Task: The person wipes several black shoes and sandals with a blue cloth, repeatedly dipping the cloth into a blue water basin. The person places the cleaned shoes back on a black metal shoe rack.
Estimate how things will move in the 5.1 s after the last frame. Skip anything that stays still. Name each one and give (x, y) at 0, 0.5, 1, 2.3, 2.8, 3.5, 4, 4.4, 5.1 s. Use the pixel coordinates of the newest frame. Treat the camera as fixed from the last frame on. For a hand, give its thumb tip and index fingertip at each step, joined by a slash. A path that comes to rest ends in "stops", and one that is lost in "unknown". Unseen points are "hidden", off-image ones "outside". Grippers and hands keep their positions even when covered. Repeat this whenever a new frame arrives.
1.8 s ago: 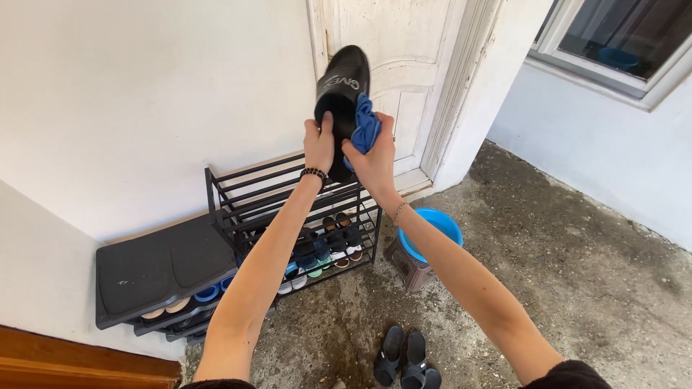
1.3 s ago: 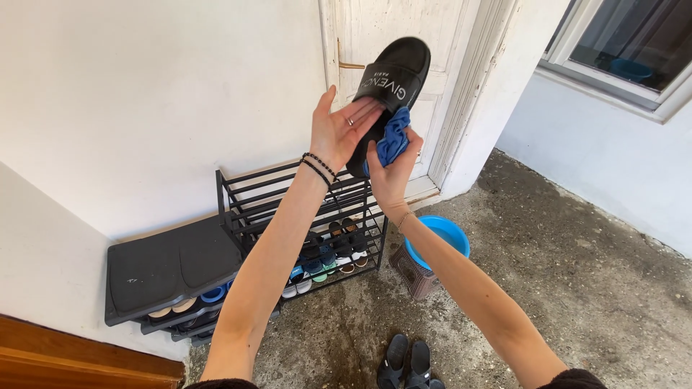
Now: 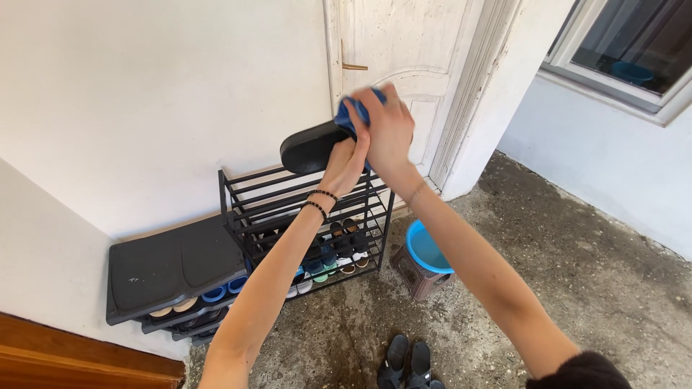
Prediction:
black Givenchy slide sandal: (330, 143) (360, 131) (342, 141) (343, 162) (296, 139) (325, 144) (349, 153) (358, 155) (360, 166)
blue cloth: (357, 110) (362, 149) (396, 139) (329, 112) (355, 160) (356, 132) (370, 114) (386, 107) (380, 122)
left hand: (364, 127)/(374, 151) (320, 106)/(356, 121) (372, 156)/(363, 148) (367, 188)/(348, 177) (320, 127)/(308, 124) (330, 116)/(318, 130) (350, 116)/(348, 135) (350, 127)/(352, 137) (357, 132)/(362, 143)
right hand: (346, 103)/(355, 99) (354, 155)/(360, 148) (394, 116)/(396, 112) (309, 96)/(312, 92) (344, 143)/(344, 137) (364, 126)/(362, 128) (374, 123)/(362, 110) (410, 63)/(394, 87) (388, 63)/(400, 101)

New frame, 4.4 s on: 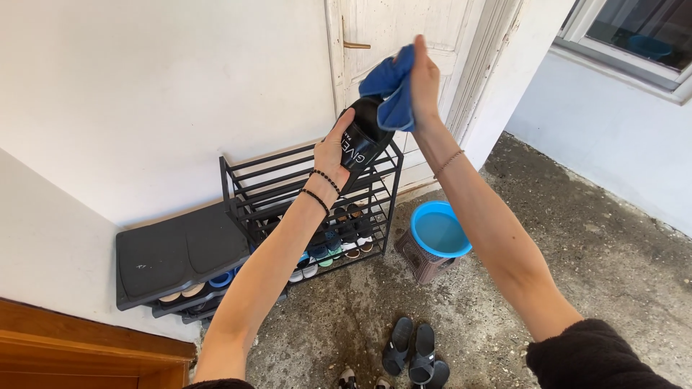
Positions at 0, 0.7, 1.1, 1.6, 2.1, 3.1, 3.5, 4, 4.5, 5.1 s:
black Givenchy slide sandal: (362, 140) (364, 151) (357, 167) (364, 183) (389, 213) (356, 237) (343, 228) (333, 218) stops
blue cloth: (391, 89) (384, 105) (417, 144) (425, 213) (437, 242) (377, 270) (361, 259) (353, 247) (351, 247) (409, 237)
left hand: (353, 111)/(355, 121) (360, 115)/(366, 128) (381, 147)/(346, 143) (379, 186)/(364, 181) (378, 227)/(375, 239) (359, 261)/(352, 262) (346, 250)/(340, 250) (339, 237)/(333, 240) (345, 237)/(344, 246) (393, 231)/(390, 234)
right hand: (417, 40)/(400, 67) (393, 41)/(406, 82) (408, 111)/(398, 115) (397, 199)/(398, 197) (413, 228)/(414, 229) (363, 256)/(369, 258) (350, 248)/(358, 245) (343, 234)/(348, 232) (348, 241)/(350, 239) (433, 231)/(431, 234)

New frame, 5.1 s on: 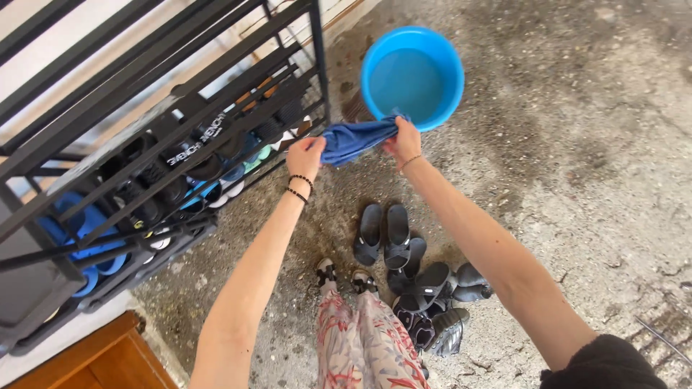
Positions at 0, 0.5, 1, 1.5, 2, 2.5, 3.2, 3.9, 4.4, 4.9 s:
blue cloth: (357, 139) (414, 99) (408, 93) (398, 89) (404, 93) (410, 85) (399, 102) (425, 92) (426, 89) (424, 86)
left hand: (326, 138)/(323, 140) (374, 79)/(380, 81) (390, 97)/(390, 89) (404, 76)/(408, 91) (402, 85)/(397, 97) (410, 77)/(406, 90) (404, 102)/(398, 112) (433, 108)/(432, 109) (422, 114)/(423, 104) (418, 105)/(414, 109)
right hand: (396, 116)/(393, 119) (455, 82)/(459, 80) (427, 106)/(440, 101) (404, 100)/(405, 103) (402, 75)/(405, 93) (413, 73)/(416, 91) (396, 112)/(403, 115) (433, 70)/(427, 76) (429, 65)/(430, 75) (432, 76)/(433, 84)

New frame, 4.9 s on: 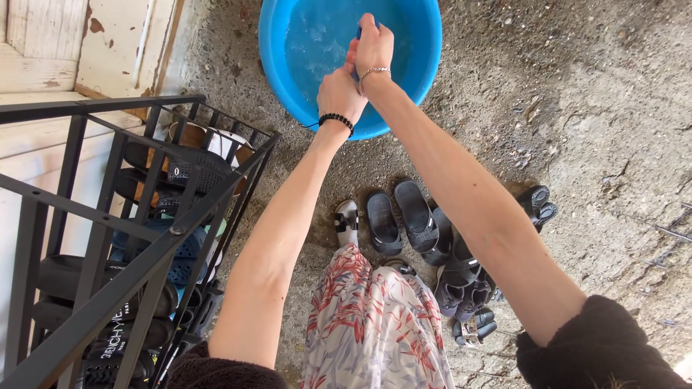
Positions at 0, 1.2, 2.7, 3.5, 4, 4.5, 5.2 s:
blue cloth: (358, 45) (384, 96) hidden (537, 227) (479, 217) (378, 220) (343, 239)
black closed-toe clog: (531, 202) (531, 202) (564, 224) (549, 220) (466, 234) (345, 251) (323, 280)
black closed-toe clog: (542, 216) (542, 216) (566, 235) (551, 224) (478, 204) (357, 211) (333, 230)
left hand: (363, 80)/(360, 87) (382, 132)/(358, 77) (531, 216)/(541, 214) (506, 206)/(519, 205) (430, 223)/(440, 211) (341, 243)/(337, 223) (330, 266)/(316, 251)
right hand: (364, 22)/(373, 40) (381, 70)/(390, 60) (540, 243)/(544, 240) (535, 232)/(539, 232) (463, 220)/(467, 210) (370, 236)/(367, 222) (347, 251)/(348, 238)

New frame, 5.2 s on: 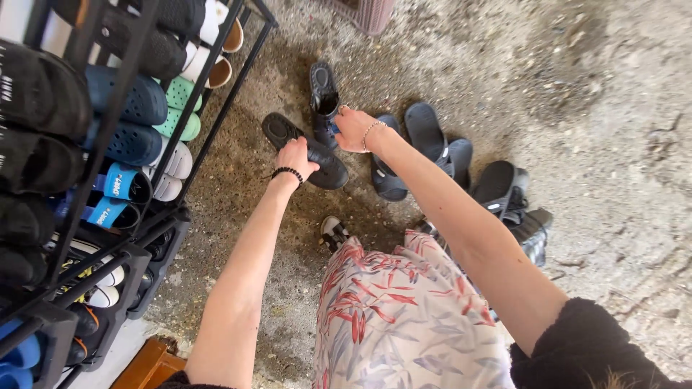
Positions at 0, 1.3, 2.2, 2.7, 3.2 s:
black closed-toe clog: (325, 104) (332, 152) stops

